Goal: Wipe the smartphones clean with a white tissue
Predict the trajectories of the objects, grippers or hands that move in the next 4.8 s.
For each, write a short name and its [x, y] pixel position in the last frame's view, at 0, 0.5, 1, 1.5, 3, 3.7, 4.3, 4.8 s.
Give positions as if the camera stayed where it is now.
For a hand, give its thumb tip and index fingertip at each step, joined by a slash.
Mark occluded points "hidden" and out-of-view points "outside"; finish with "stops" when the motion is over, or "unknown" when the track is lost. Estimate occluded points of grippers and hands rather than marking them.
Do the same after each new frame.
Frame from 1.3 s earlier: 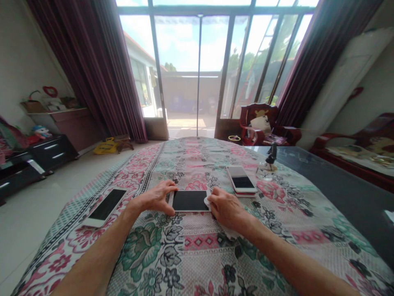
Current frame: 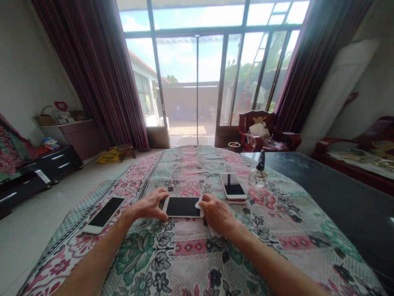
white tissue: [199, 206] [201, 201] [201, 200] [200, 204] [201, 206] [201, 198] [202, 210] [194, 215]
right hand: [204, 207]/[200, 211] [205, 200]/[202, 204] [206, 199]/[203, 204] [205, 204]/[202, 209] [207, 207]/[199, 206] [205, 198]/[200, 199] [209, 212]/[201, 212] [199, 219]/[194, 221]

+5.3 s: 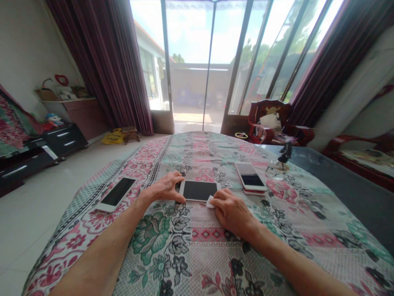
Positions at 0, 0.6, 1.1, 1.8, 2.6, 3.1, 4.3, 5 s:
white tissue: [211, 202] [207, 201] [219, 196] [216, 197] [202, 198] [202, 198] [207, 200] [187, 199]
right hand: [217, 205]/[211, 208] [213, 204]/[207, 206] [224, 197]/[222, 204] [219, 198]/[221, 204] [207, 198]/[208, 205] [206, 197]/[209, 205] [213, 200]/[213, 206] [189, 199]/[189, 204]

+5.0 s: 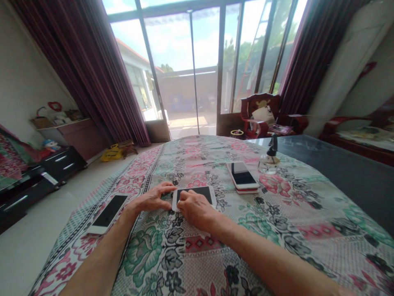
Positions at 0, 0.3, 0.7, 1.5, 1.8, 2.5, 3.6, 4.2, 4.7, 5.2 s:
white tissue: [179, 208] [192, 209] [193, 208] [195, 207] [183, 208] [195, 207] [184, 208] [178, 210] [200, 232] [182, 198]
left hand: [173, 208]/[180, 192] [173, 207]/[180, 192] [171, 208]/[179, 192] [171, 207]/[179, 192] [172, 207]/[180, 193] [172, 205]/[180, 192] [173, 202]/[180, 193] [173, 200]/[179, 192] stops
right hand: [181, 208]/[182, 213] [196, 206]/[195, 211] [197, 205]/[198, 211] [201, 205]/[200, 212] [186, 207]/[187, 213] [201, 204]/[200, 211] [188, 205]/[189, 212] [181, 208]/[180, 213] [178, 208]/[179, 214] [184, 198]/[187, 204]

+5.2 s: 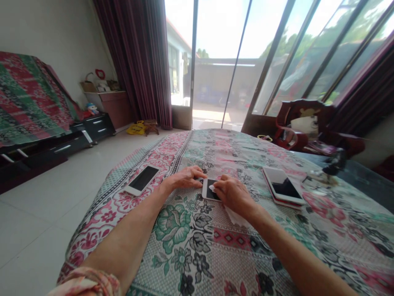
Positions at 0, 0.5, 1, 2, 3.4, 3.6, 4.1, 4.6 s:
white tissue: [213, 188] [204, 185] [205, 184] [205, 180] [222, 207] [223, 207] [248, 208] [243, 209]
left hand: [202, 186]/[208, 181] [201, 184]/[208, 182] [202, 182]/[205, 181] [200, 179]/[203, 181] [204, 204]/[207, 182] [204, 204]/[207, 182] [206, 205]/[207, 182] [202, 201]/[207, 179]
right hand: [216, 189]/[217, 196] [206, 186]/[208, 192] [207, 187]/[207, 192] [207, 179]/[208, 186] [210, 181]/[210, 185] [211, 180]/[212, 186] [234, 182]/[233, 188] [229, 182]/[229, 188]

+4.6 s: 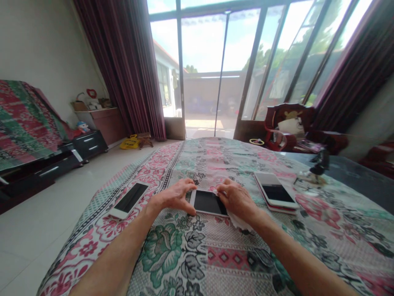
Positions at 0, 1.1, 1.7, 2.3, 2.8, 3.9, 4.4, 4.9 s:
white tissue: [236, 220] [247, 214] [230, 202] [231, 208] [232, 214] [231, 217] [236, 214] [243, 220]
right hand: [220, 191]/[221, 198] [233, 194]/[232, 199] [233, 201]/[232, 209] [235, 208]/[233, 214] [237, 215]/[233, 220] [238, 219]/[231, 220] [242, 216]/[237, 219] [239, 195]/[235, 198]

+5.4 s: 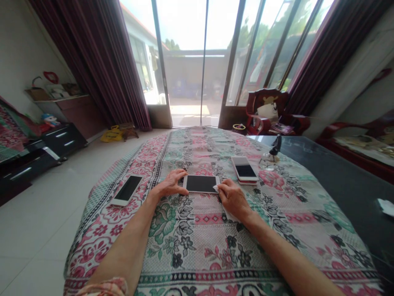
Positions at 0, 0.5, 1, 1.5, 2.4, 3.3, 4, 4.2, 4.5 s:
white tissue: [217, 189] [211, 179] [210, 185] [204, 186] [198, 184] [196, 183] [193, 184] [193, 178] [191, 190]
right hand: [219, 188]/[217, 191] [212, 177]/[212, 182] [212, 185]/[212, 190] [206, 185]/[206, 189] [200, 184]/[200, 187] [198, 182]/[198, 186] [195, 183]/[196, 187] [194, 177]/[195, 181] [194, 189]/[195, 193]

